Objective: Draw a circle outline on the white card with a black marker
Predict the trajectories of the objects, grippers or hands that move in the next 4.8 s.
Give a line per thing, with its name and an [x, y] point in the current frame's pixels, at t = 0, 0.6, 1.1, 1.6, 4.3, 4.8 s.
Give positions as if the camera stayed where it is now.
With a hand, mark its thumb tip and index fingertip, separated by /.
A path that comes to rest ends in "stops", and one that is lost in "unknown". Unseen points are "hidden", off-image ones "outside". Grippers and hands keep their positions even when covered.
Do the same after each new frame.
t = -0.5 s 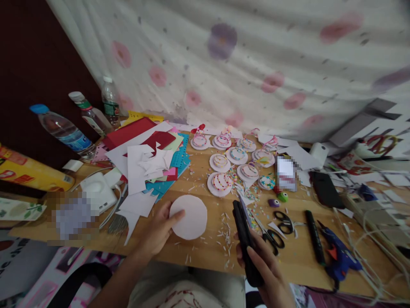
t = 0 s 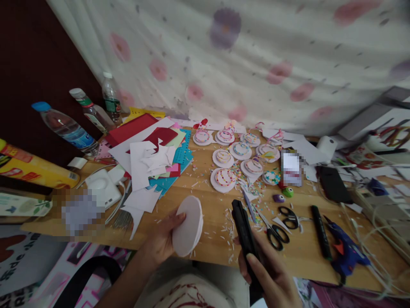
white round foam disc: [188, 226] [189, 230] [188, 240] hidden [185, 247] [184, 250]
black utility knife: [247, 242] [250, 250] [239, 259] [242, 231] [236, 265] [235, 270]
left hand: [188, 216]/[189, 211] [190, 218]/[193, 213] [192, 225]/[195, 222] unknown
right hand: [250, 254]/[244, 229] [245, 262]/[249, 238] [252, 273]/[242, 261] [248, 242]/[240, 229] [240, 283]/[239, 254] [241, 289]/[240, 260]

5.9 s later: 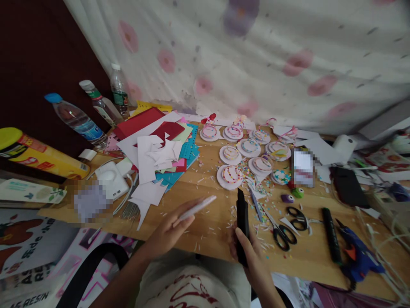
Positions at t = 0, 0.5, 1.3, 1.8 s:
white round foam disc: [195, 210] [211, 222] [215, 230] [213, 232]
black utility knife: [243, 227] [253, 226] [259, 231] [258, 234]
left hand: [193, 217]/[203, 204] [187, 213]/[194, 201] [208, 233]/[207, 232] [206, 229]/[205, 229]
right hand: [236, 227]/[231, 230] [230, 227]/[240, 228] [233, 230]/[246, 236] [231, 230]/[244, 239]

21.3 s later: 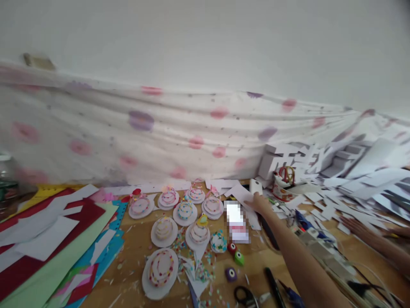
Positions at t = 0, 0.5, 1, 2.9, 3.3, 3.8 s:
white rectangular card: [241, 194] [270, 168] outside outside outside outside
right hand: [245, 191]/[248, 189] [274, 170]/[274, 170] outside outside outside outside

